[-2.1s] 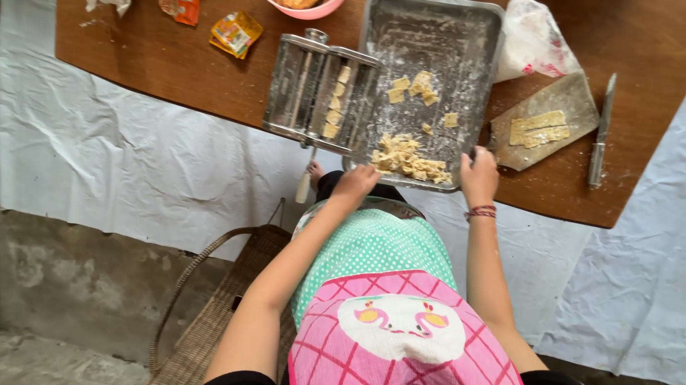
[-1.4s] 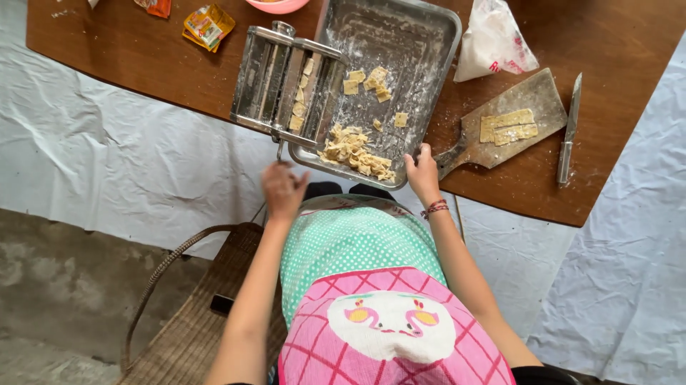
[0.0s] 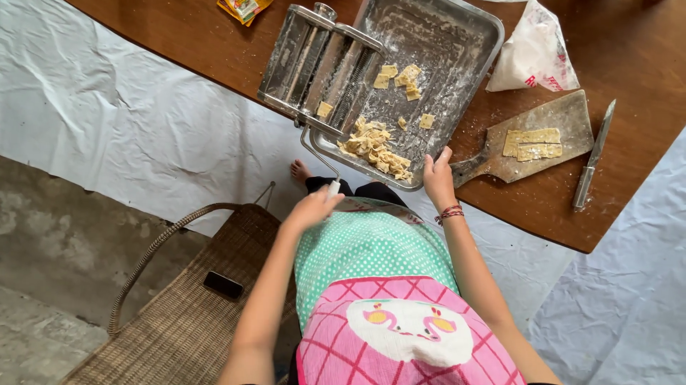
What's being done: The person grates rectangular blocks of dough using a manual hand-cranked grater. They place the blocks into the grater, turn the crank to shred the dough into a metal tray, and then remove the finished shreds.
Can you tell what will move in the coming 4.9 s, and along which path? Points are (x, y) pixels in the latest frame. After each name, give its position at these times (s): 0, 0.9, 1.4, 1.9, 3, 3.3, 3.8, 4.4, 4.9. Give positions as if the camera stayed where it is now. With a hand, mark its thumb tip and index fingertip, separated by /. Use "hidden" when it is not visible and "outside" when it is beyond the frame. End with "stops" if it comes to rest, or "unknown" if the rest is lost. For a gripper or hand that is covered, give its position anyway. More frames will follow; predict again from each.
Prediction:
grater crank with white handle: (333, 189) (308, 191) (270, 160) (327, 203) (285, 172) stops
small dough square: hidden hidden hidden hidden (383, 91) (363, 116) (309, 125) (308, 136) (298, 128)
left hand: (343, 197)/(333, 198) (308, 213)/(317, 202) (270, 169)/(262, 168) (336, 223)/(329, 219) (298, 155)/(296, 157) (338, 130)/(339, 133) (325, 142)/(327, 128) (317, 159)/(319, 143) (309, 139)/(314, 126)
right hand: (425, 156)/(442, 146) (429, 152)/(456, 128) (426, 154)/(458, 127) (406, 107)/(407, 96) (380, 101)/(382, 94) (361, 123)/(374, 105) (317, 152)/(311, 120) (315, 158)/(311, 123) (304, 146)/(308, 142)

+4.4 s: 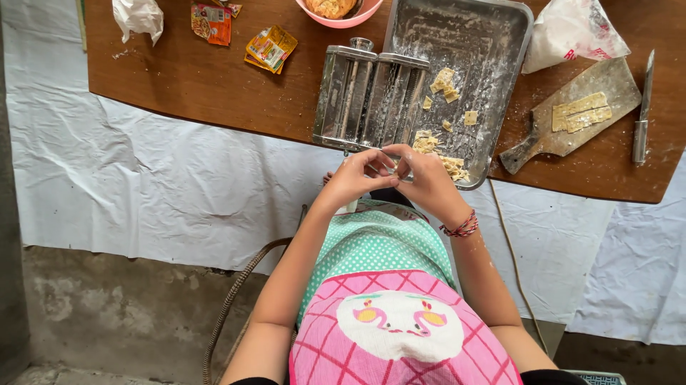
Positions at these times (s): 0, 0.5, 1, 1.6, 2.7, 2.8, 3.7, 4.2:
small dough square: (392, 166) (387, 163) (383, 138) stops
small dough square: (427, 103) (427, 103) (427, 103) (427, 103) hidden hidden (412, 89) (385, 122)
left hand: (396, 183)/(391, 167) (390, 168)/(391, 154) (359, 142)/(367, 140) (358, 143)/(368, 142) (367, 140)/(375, 139) (367, 141)/(375, 139) (366, 144)/(374, 142) (360, 146)/(369, 145)
right hand: (393, 182)/(385, 151) (384, 175)/(386, 170) (385, 131)/(389, 137) (437, 89)/(435, 93) (418, 112)/(421, 104) (418, 113)/(420, 107) (415, 89)/(414, 80) (386, 115)/(385, 110)

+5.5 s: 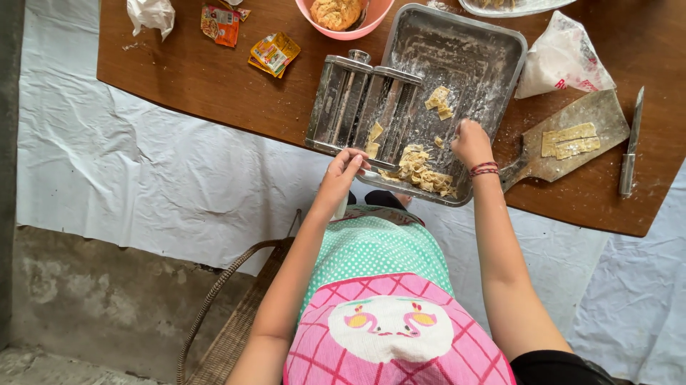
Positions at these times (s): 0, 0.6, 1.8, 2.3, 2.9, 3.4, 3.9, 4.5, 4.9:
small dough square: hidden (407, 146) (383, 111) stops
small dough square: hidden hidden hidden hidden (434, 98) (428, 109) (425, 120) (409, 122) (400, 108)
small dough square: hidden hidden hidden hidden hidden hidden (422, 121) (402, 118) (377, 109)
left hand: (361, 157)/(368, 156) (386, 153)/(388, 151) (351, 149)/(359, 149) (356, 142)/(365, 142) (359, 138)/(367, 137) (363, 148)/(371, 148) (416, 136)/(411, 126) (408, 118)/(407, 113) (368, 112)/(374, 111)
right hand: (457, 141)/(456, 136) (408, 148)/(411, 146) (384, 107)/(387, 107) (383, 113)/(386, 112) (430, 104)/(439, 86) (427, 110)/(433, 106) (413, 134)/(419, 105) (415, 124)/(414, 118) (404, 110)/(406, 108)

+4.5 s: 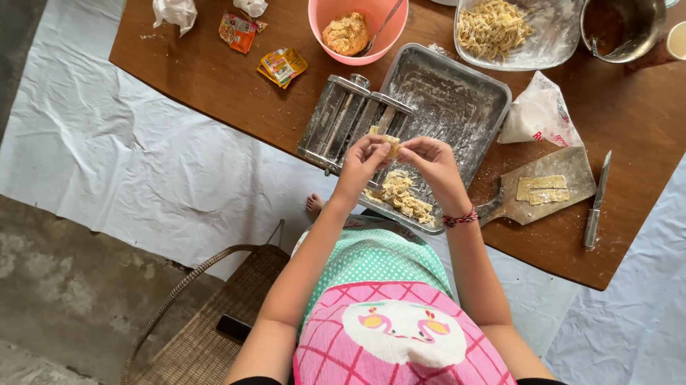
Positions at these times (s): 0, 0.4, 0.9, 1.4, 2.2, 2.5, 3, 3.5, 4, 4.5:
grater crank with white handle: hidden hidden hidden hidden hidden hidden (320, 216) (282, 203) (366, 252) (313, 216)
small dough square: (392, 148) (387, 134) (378, 124) (379, 122) (381, 118) (381, 118) (381, 118) (381, 118) hidden hidden
small dough square: (387, 143) (365, 132) (327, 144) (346, 155) (349, 167) (355, 167) (316, 165) (268, 168) (289, 147) (311, 164)
left hand: (391, 144)/(392, 140) (357, 133)/(363, 134) (325, 146)/(330, 147) (343, 157)/(349, 157) (345, 176)/(347, 149) (352, 166)/(360, 159) (313, 163)/(318, 161) (267, 168)/(271, 168) (285, 147)/(290, 146) (309, 163)/(313, 161)
right hand: (397, 151)/(397, 145) (389, 137)/(392, 136) (384, 120)/(388, 124) (353, 139)/(353, 134) (377, 149)/(373, 139) (357, 165)/(356, 155) (322, 224)/(340, 237) (268, 210)/(273, 205) (343, 262)/(345, 262) (306, 198)/(313, 212)

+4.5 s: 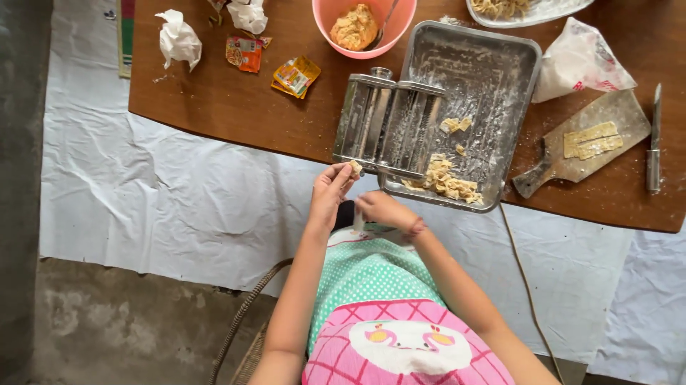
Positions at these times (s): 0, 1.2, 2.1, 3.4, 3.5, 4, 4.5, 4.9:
small dough square: (355, 167) (360, 178) (368, 179) (398, 148) stops
small dough square: hidden hidden hidden (452, 122) (451, 122) (431, 121) (405, 120) (402, 130)
left hand: (351, 166)/(353, 164) (355, 159)/(370, 161) (357, 164)/(362, 147) (337, 174)/(351, 168) (337, 174)/(352, 168) (340, 170)/(356, 165) (341, 169)/(358, 164) (335, 172)/(352, 167)
right hand: (350, 201)/(358, 214) (401, 152)/(407, 160) (364, 183)/(367, 172) (449, 134)/(456, 122) (450, 132)/(456, 121) (458, 111)/(460, 115) (407, 120)/(404, 114) (402, 127)/(399, 125)

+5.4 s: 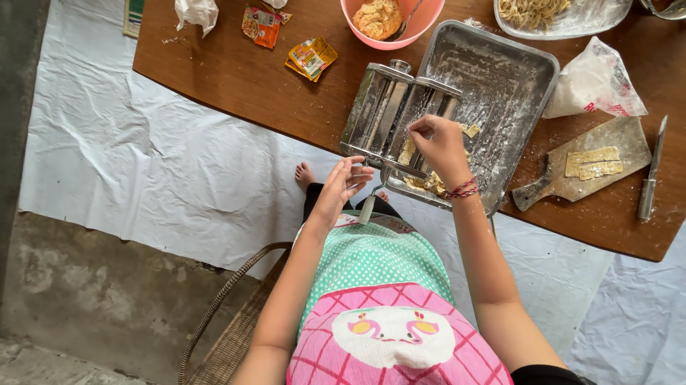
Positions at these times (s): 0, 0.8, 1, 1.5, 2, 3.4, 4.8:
small dough square: (471, 130) (462, 130) (457, 129) (465, 111) (411, 138) (416, 126) (416, 126)
small dough square: hidden hidden hidden hidden (477, 129) hidden (423, 115)
left hand: (347, 162)/(363, 159) (344, 164)/(359, 160) (345, 162)/(360, 159) (371, 161)/(382, 157) (412, 146)/(412, 134) (374, 144)/(387, 140) (354, 151)/(363, 148)
right hand: (411, 135)/(408, 131) (454, 132)/(464, 123) (452, 132)/(459, 128) (458, 116)/(466, 109) (408, 147)/(410, 143) (447, 107)/(445, 109) (425, 112)/(425, 108)

